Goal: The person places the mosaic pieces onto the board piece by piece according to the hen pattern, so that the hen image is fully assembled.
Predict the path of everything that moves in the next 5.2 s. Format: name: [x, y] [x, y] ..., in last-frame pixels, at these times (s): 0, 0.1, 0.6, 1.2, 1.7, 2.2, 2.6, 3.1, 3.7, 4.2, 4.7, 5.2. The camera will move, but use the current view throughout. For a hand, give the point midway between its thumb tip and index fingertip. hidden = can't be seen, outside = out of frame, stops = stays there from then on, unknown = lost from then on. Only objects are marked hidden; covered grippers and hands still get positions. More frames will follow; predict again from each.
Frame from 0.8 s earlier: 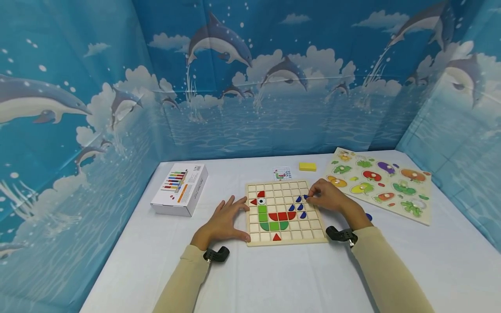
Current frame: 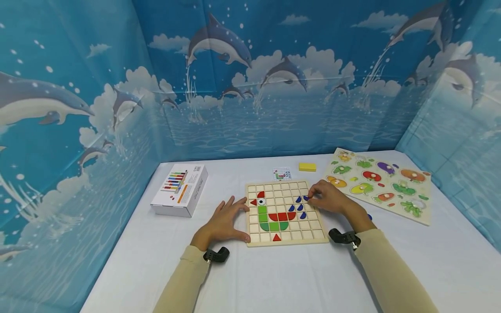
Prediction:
blue half-circle mosaic piece: hidden hidden [344, 205] [343, 206] [342, 206] [329, 205] [312, 201] [308, 205] stops
right hand: [317, 201] [318, 200] [342, 206] [352, 209] [350, 209] [338, 208] [322, 204] [318, 206] [321, 205] [346, 201] [359, 209] [354, 207]

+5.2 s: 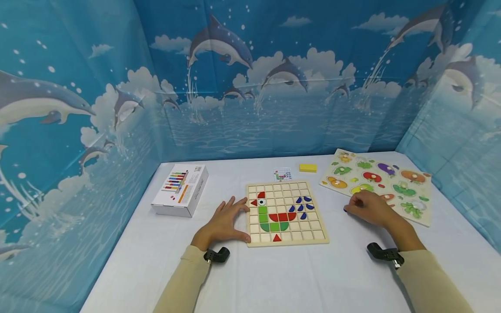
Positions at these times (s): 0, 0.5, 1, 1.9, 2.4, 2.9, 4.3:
blue half-circle mosaic piece: [345, 210] [342, 209] [337, 207] [329, 207] [316, 211] [313, 213] [312, 216]
right hand: [355, 208] [352, 209] [345, 209] [338, 210] [325, 213] [322, 216] [366, 217]

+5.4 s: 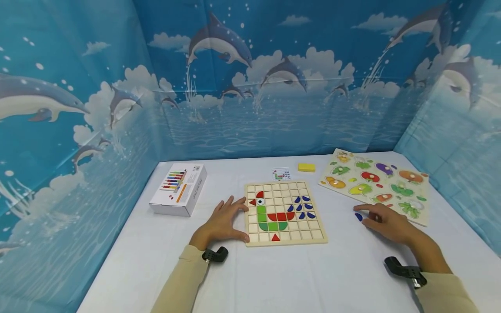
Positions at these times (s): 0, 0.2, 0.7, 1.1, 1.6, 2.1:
blue half-circle mosaic piece: [359, 217] [358, 218] [357, 218] [356, 218] [344, 215] hidden
right hand: [365, 217] [364, 217] [364, 221] [363, 221] [352, 218] unknown

